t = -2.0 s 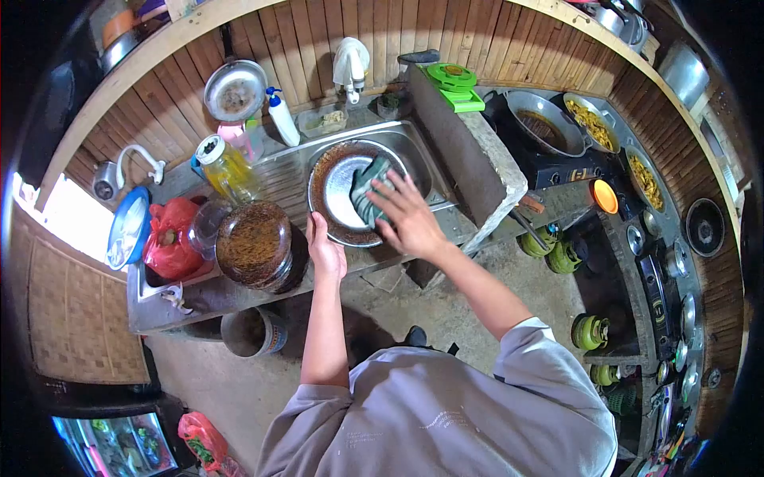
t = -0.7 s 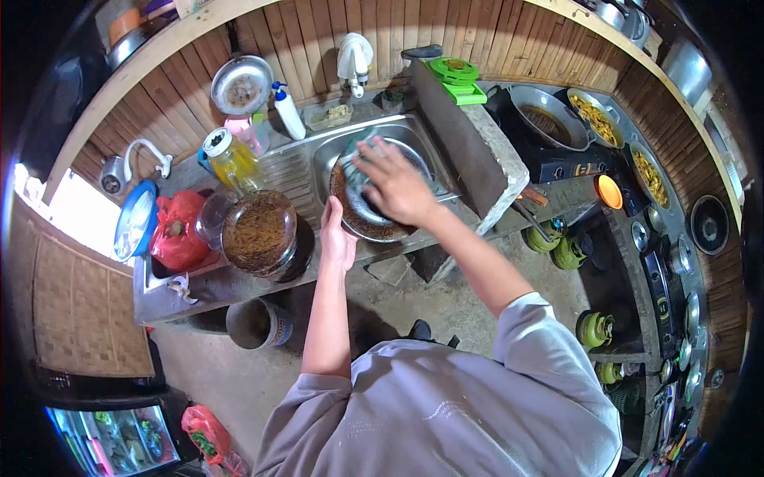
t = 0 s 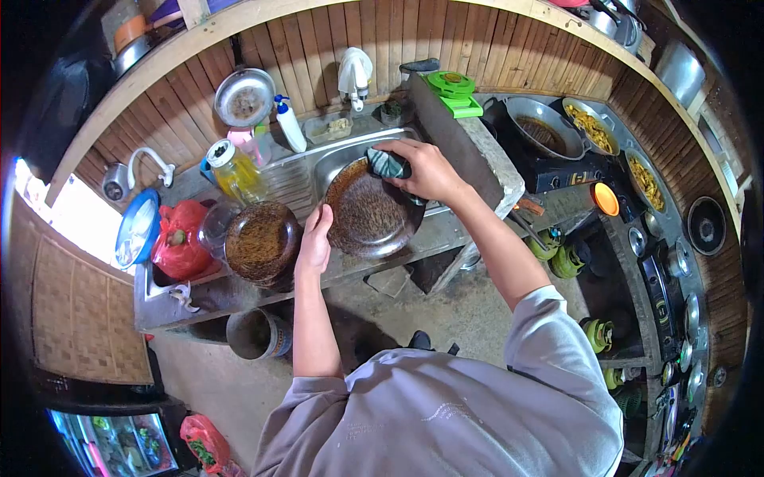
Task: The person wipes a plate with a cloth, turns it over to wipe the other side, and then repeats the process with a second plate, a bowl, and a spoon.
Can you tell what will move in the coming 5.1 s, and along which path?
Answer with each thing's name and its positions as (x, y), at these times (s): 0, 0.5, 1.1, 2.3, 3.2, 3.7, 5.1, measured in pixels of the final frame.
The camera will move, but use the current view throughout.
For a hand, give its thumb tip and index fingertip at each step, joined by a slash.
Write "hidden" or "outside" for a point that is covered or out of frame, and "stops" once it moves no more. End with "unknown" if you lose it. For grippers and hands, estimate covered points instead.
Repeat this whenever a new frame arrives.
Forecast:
green checked cloth: (386, 163) (393, 173) (391, 205) (355, 180) (383, 143) (402, 175) (419, 226)
dark brown wooden plate: (374, 209) (367, 192) (362, 173) (387, 172) (372, 179) (356, 171) (344, 196)
left hand: (324, 206)/(329, 197) (309, 189)/(322, 197) (343, 191)/(343, 188) (359, 207)/(359, 192) (350, 199)/(351, 187) (327, 196)/(329, 183) (327, 216)/(322, 206)
right hand: (393, 181)/(379, 147) (403, 183)/(393, 159) (408, 225)/(387, 205) (373, 210)/(354, 186) (384, 162)/(381, 137) (402, 191)/(395, 166) (408, 234)/(407, 216)

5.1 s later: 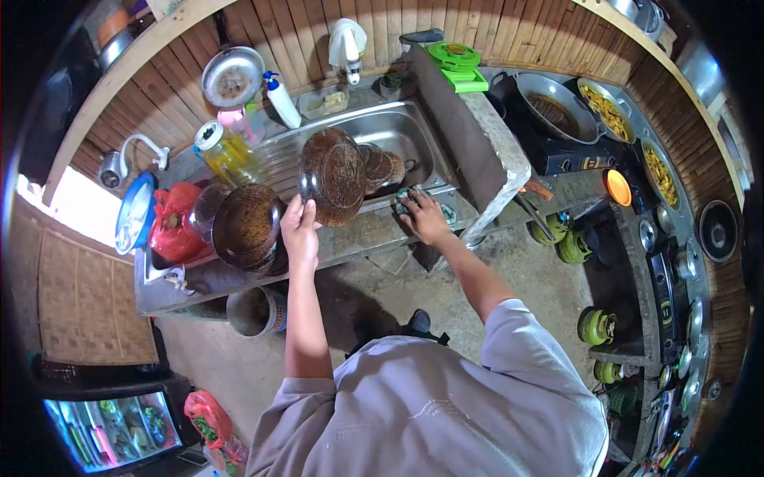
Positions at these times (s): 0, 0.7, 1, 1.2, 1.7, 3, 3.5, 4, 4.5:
dark brown wooden plate: (332, 176) (300, 166) (247, 199) (242, 221) (247, 224) stops
dark brown wooden plate: (384, 174) (384, 174) (384, 174) (384, 174) (384, 174) (384, 174) (384, 174) (374, 180) (367, 175)
small wooden bowl: (374, 165) (374, 165) (374, 165) (374, 165) (374, 165) (374, 165) (356, 172) (359, 174) (350, 170)
left hand: (309, 201)/(306, 190) (264, 197)/(259, 180) (224, 232)/(226, 220) (227, 256)/(231, 246) (247, 267)/(244, 259) (339, 194)/(340, 184) (354, 170)/(346, 166) (355, 170)/(344, 169) (347, 163)/(342, 167)
right hand: (402, 217)/(402, 197) (313, 175)/(290, 125) (266, 208)/(259, 181) (261, 230)/(256, 216) (277, 239)/(265, 235) (380, 180)/(381, 171) (376, 157)/(384, 150) (365, 157)/(380, 149) (357, 156)/(366, 148)

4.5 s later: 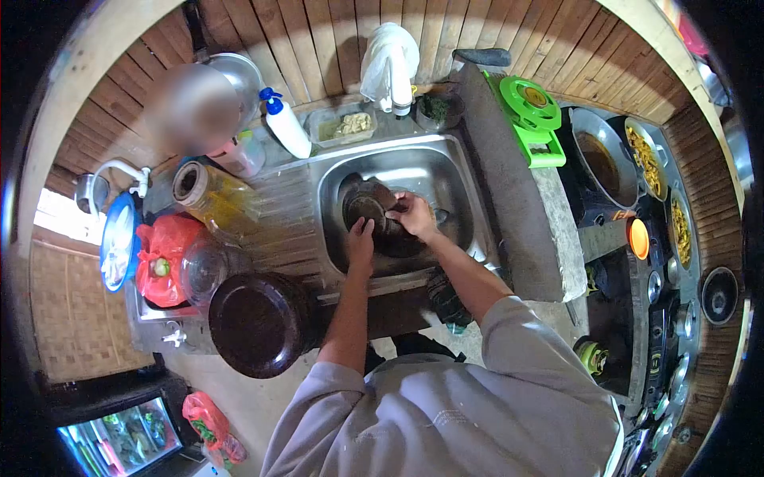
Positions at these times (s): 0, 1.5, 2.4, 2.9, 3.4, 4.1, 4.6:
green checked cloth: (449, 298) (451, 293) (423, 259) (407, 264) (413, 263) (421, 253) (428, 253)
dark brown wooden plate: (392, 229) (376, 268) (385, 293) (393, 301) (385, 303) (405, 309) (407, 314)
left hand: (371, 219)/(362, 216) (341, 289)/(337, 266) (346, 319)/(341, 282) (339, 321)/(345, 292) (326, 323)/(337, 298) (342, 325)/(353, 293) (339, 320)/(353, 297)
right hand: (384, 215)/(395, 200) (448, 316)/(454, 301) (448, 326)/(457, 302) (406, 330)/(402, 303) (422, 330)/(408, 311) (398, 323)/(392, 293) (388, 323)/(376, 296)

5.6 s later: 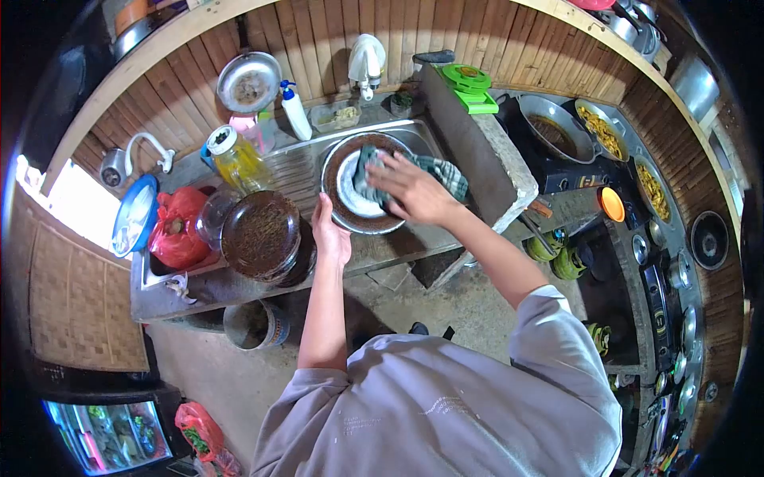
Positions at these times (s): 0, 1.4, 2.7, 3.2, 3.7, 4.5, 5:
green checked cloth: (400, 176) (408, 177) (383, 155) (382, 158) (381, 164) (401, 165) (420, 189)
dark brown wooden plate: (368, 182) (356, 169) (371, 185) stops
left hand: (320, 192)/(334, 183) (314, 194)/(325, 183) (341, 191)/(343, 179) (344, 198)/(348, 190) (344, 194)/(353, 183) (338, 192)/(343, 183) (335, 199)/(337, 188)
right hand: (391, 205)/(367, 179) (400, 179)/(411, 151) (372, 179)/(374, 149) (382, 173)/(376, 148) (378, 183)/(368, 159) (384, 192)/(372, 171) (414, 177)/(411, 159)

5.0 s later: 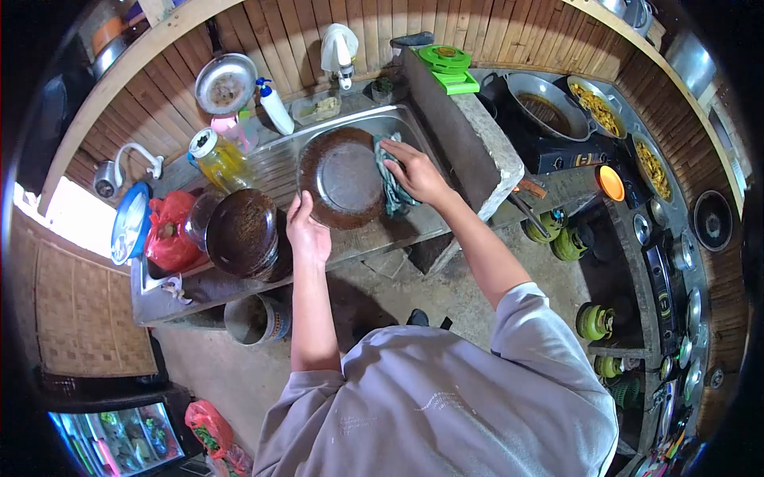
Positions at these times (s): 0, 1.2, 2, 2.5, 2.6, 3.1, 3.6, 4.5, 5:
green checked cloth: (393, 176) (402, 214) stops
dark brown wooden plate: (344, 178) (319, 173) (241, 236) stops
left hand: (305, 193)/(307, 181) (278, 195)/(277, 178) (215, 271)/(212, 264) (238, 277)/(233, 266) (240, 276)/(231, 261) (237, 267)/(226, 252) (325, 240)/(326, 227) (359, 168)/(343, 171) (357, 166)/(340, 172)
right hand: (386, 164)/(382, 146) (360, 167)/(371, 133) (267, 225)/(259, 198) (273, 220)/(282, 195) (271, 222)/(283, 195) (275, 221)/(286, 197) (375, 197)/(378, 187) (380, 172)/(388, 162) (381, 172)/(391, 160)

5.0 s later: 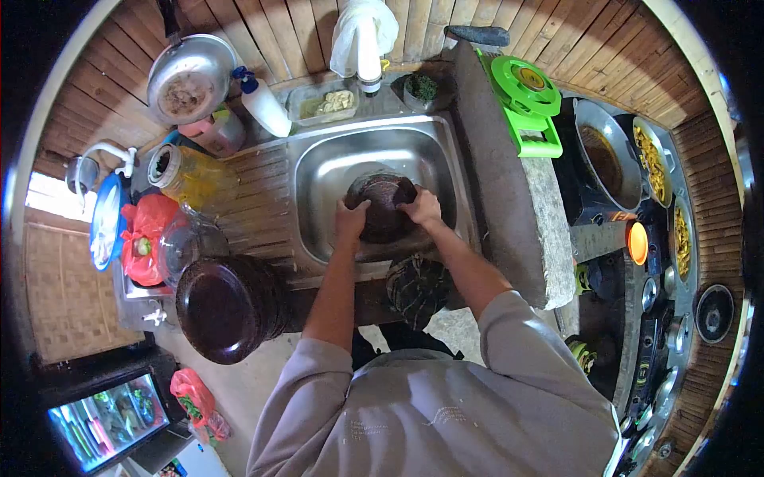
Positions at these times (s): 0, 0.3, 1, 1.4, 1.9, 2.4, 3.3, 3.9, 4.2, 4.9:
green checked cloth: (418, 290) (418, 290) (418, 290) (407, 283) (417, 278) (359, 288) (370, 278) (356, 280) (343, 299) (339, 312)
golden brown wooden plate: (382, 206) (380, 196) (372, 226) (342, 241) (338, 257) (345, 277) (355, 297) (339, 294) (357, 290) (344, 297)
left hand: (368, 199)/(345, 196) (345, 186)/(328, 189) (308, 224)/(318, 200) (296, 254)/(305, 235) (287, 271)/(294, 244) (284, 284)/(301, 263) (301, 294)/(313, 269) (309, 298)/(299, 274) (321, 296)/(316, 276) (281, 296)/(302, 280)
right hand: (397, 207)/(412, 190) (399, 200)/(416, 180) (405, 260)/(417, 256) (391, 298)/(411, 267) (420, 299)/(429, 279) (358, 329)/(344, 304) (340, 328)/(321, 301) (351, 328)/(401, 273) (333, 334)/(327, 300) (326, 358)/(312, 337)

